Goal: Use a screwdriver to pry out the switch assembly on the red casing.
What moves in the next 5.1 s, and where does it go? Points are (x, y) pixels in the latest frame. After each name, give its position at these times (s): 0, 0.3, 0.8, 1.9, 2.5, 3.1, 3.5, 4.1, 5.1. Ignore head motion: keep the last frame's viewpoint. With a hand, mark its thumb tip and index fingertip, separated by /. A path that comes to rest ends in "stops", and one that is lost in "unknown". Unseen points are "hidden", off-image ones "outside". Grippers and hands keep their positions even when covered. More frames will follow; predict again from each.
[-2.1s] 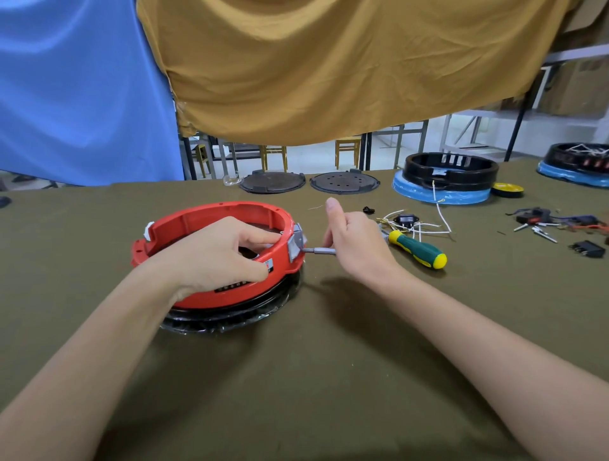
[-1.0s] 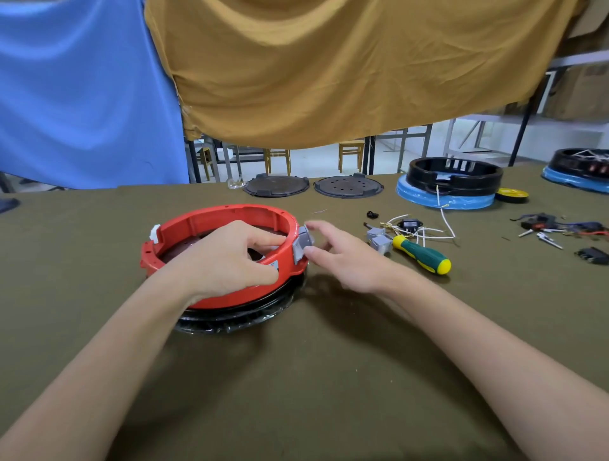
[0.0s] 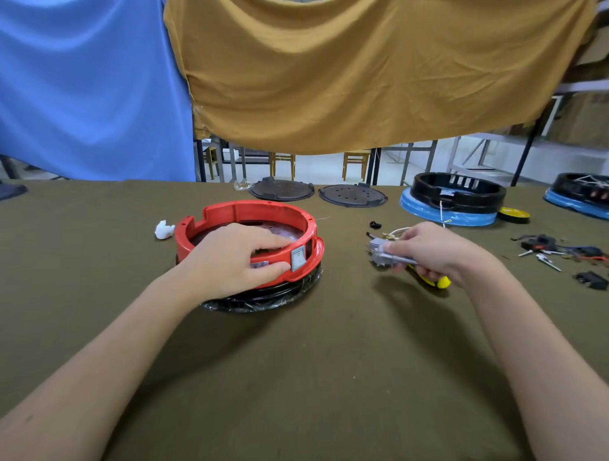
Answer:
round red casing with metal base: (249, 254) (257, 254) (272, 248) (300, 253) stops
slim silver screwdriver: (400, 259) (382, 248) (347, 227) (323, 221) (318, 224) (310, 224) (314, 221) (316, 223) (314, 217)
grey rocker switch: (381, 254) (392, 277) stops
grey rocker switch: (298, 258) (302, 259) (294, 261) (301, 271) stops
left hand: (287, 262)/(299, 239) (294, 263)/(305, 242) (286, 260)/(299, 241) (308, 277)/(308, 252) (313, 282)/(293, 269) (314, 280)/(287, 271) stops
right hand: (385, 245)/(391, 258) (381, 234)/(403, 254) (335, 230)/(338, 226) (311, 215)/(314, 226) (308, 215)/(314, 227) (300, 211)/(301, 229) (304, 214)/(306, 220) (299, 218)/(308, 225) (305, 210)/(307, 218)

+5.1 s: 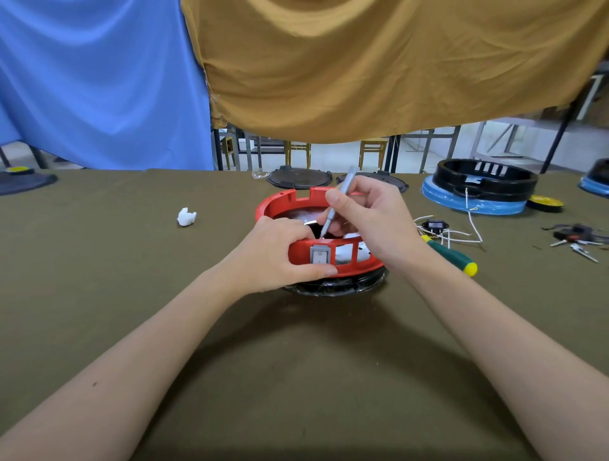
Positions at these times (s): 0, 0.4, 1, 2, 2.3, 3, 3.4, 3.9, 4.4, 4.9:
slim silver screwdriver: (337, 202) (319, 211) (320, 208) (350, 203) (359, 213) (337, 213) (343, 216) (337, 216) (321, 212) (307, 215)
left hand: (339, 267)/(311, 258) (338, 264)/(324, 252) (334, 265)/(311, 253) (309, 259)/(312, 251) (310, 254)/(310, 253) (310, 253)/(311, 255) (311, 253)/(312, 253) (311, 252)/(313, 251) (315, 260)/(312, 250) (326, 268)/(326, 244)
right hand: (328, 195)/(329, 203) (306, 211)/(312, 214) (304, 208)/(311, 215) (334, 204)/(339, 205) (345, 219)/(348, 217) (323, 215)/(325, 220) (331, 222)/(334, 223) (324, 213)/(327, 220) (308, 212)/(315, 216) (289, 207)/(303, 224)

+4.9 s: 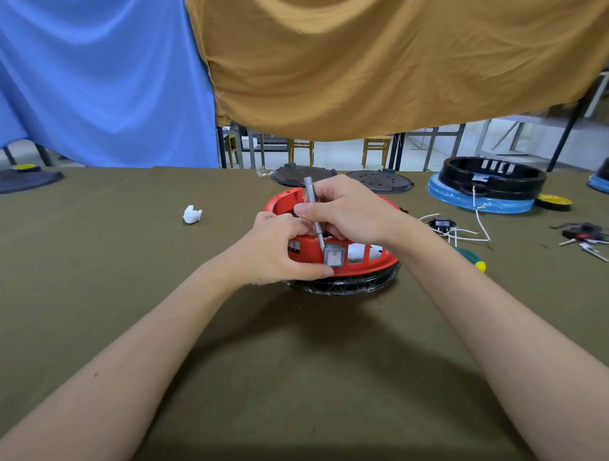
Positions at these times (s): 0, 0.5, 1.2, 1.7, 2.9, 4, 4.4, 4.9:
round red casing with metal base: (333, 240) (334, 239) (335, 237) (333, 238) (327, 237) (291, 229) (270, 228) (260, 229)
slim silver screwdriver: (315, 213) (317, 221) (353, 195) (359, 218) (366, 197) (337, 224) (358, 215) (347, 230)
grey rocker switch: (334, 256) (334, 255) (334, 255) (332, 255) (333, 251) (332, 236) (327, 227) (325, 221)
left hand: (334, 266)/(333, 243) (335, 264)/(335, 236) (321, 256)/(320, 250) (321, 253)/(320, 252) (321, 246)/(317, 245) (312, 234)/(313, 238) (307, 227)/(296, 229) (301, 225)/(285, 239)
right hand: (296, 205)/(311, 222) (300, 212)/(307, 227) (337, 188)/(342, 199) (348, 222)/(349, 225) (351, 190)/(349, 204) (320, 237)/(333, 232) (353, 190)/(352, 224) (329, 224)/(326, 233)

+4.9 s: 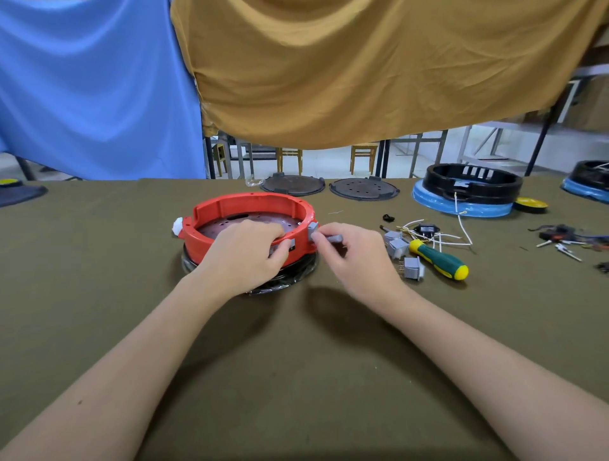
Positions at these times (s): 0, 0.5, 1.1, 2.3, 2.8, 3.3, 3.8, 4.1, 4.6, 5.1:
round red casing with metal base: (250, 240) (247, 244) (244, 245) (245, 246) (244, 246) (245, 247) (238, 248) (241, 249) (258, 250) (244, 248)
slim silver screwdriver: (335, 239) (323, 242) (309, 245) hidden hidden hidden (319, 251) (328, 244) (342, 233) (321, 245)
grey rocker switch: (313, 231) (314, 234) (311, 232) (314, 231) (314, 230) (317, 230) (311, 228) (315, 228) (330, 233) (315, 226)
left hand: (290, 235)/(275, 249) (291, 237)/(273, 256) (289, 236)/(268, 256) (290, 233)/(278, 255) (284, 239)/(274, 259) (290, 241)/(279, 262) (288, 237)/(275, 259) (293, 238)/(278, 261) (301, 243)/(283, 264) (297, 234)/(285, 255)
right hand: (317, 234)/(314, 242) (325, 272)/(314, 275) (326, 269)/(315, 277) (316, 262)/(302, 261) (308, 257)/(312, 269) (311, 262)/(300, 254) (311, 245)/(317, 262) (318, 262)/(320, 260) (338, 230)/(355, 248) (316, 247)/(328, 256)

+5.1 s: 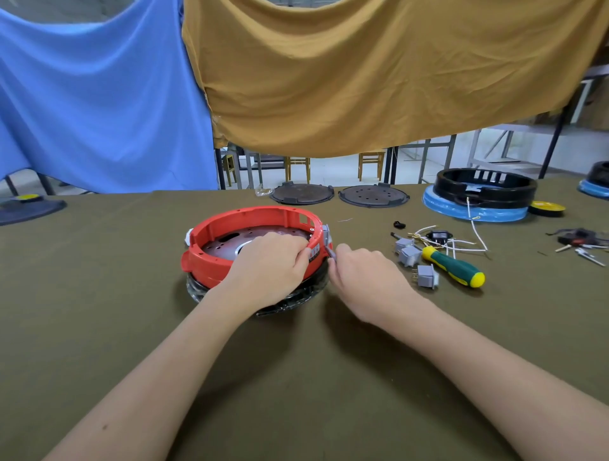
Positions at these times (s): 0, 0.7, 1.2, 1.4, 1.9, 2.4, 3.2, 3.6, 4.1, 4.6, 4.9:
slim silver screwdriver: (332, 254) (327, 257) (327, 256) (331, 255) (342, 253) hidden hidden (345, 251) (348, 250) (375, 220) (354, 222)
grey rocker switch: (326, 235) (323, 235) (323, 235) (323, 236) (326, 236) (325, 237) (326, 237) (329, 239) (345, 255) (345, 255) (352, 249)
left hand: (308, 243)/(297, 265) (306, 245)/(291, 267) (306, 245)/(293, 265) (305, 246)/(290, 266) (306, 245)/(293, 266) (307, 246)/(291, 268) (306, 246)/(289, 270) (305, 249)/(286, 270) (303, 248)/(284, 269) (308, 252)/(287, 269) (310, 251)/(293, 264)
right hand: (327, 256)/(340, 266) (328, 275)/(330, 275) (327, 269)/(333, 273) (327, 264)/(333, 268) (337, 250)/(352, 261) (342, 273)/(335, 269) (326, 268)/(333, 270) (339, 250)/(356, 259) (341, 246)/(356, 257) (356, 251)/(373, 244) (342, 256)/(356, 246)

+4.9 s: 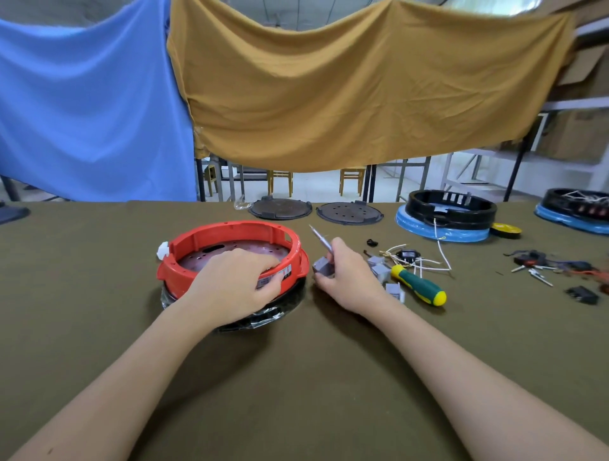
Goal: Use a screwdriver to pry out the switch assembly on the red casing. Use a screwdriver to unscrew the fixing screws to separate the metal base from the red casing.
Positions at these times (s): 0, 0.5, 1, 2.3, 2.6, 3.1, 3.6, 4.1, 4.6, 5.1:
round red casing with metal base: (233, 273) (238, 272) (254, 273) (277, 251) (281, 214) (295, 196) (295, 186) (290, 203) (287, 205) (288, 276)
slim silver screwdriver: (324, 241) (405, 222) (392, 217) (354, 290) stops
grey rocker switch: (324, 267) (392, 250) hidden hidden hidden hidden hidden hidden hidden hidden
left hand: (282, 268)/(265, 281) (290, 269)/(259, 281) (236, 242)/(220, 226) (214, 240)/(208, 216) (217, 220)/(207, 188) (219, 202)/(220, 186) (197, 193)/(221, 191) (232, 244)/(221, 198) (226, 244)/(206, 196) (216, 271)/(222, 248)
right hand: (314, 273)/(328, 264) (391, 248)/(402, 246) (392, 219)/(379, 238) (343, 222)/(340, 245) (349, 217)/(352, 196) (364, 216)/(374, 181) (364, 221)/(376, 182) (376, 209)/(376, 194) (351, 234)/(371, 196) (351, 267)/(351, 259)

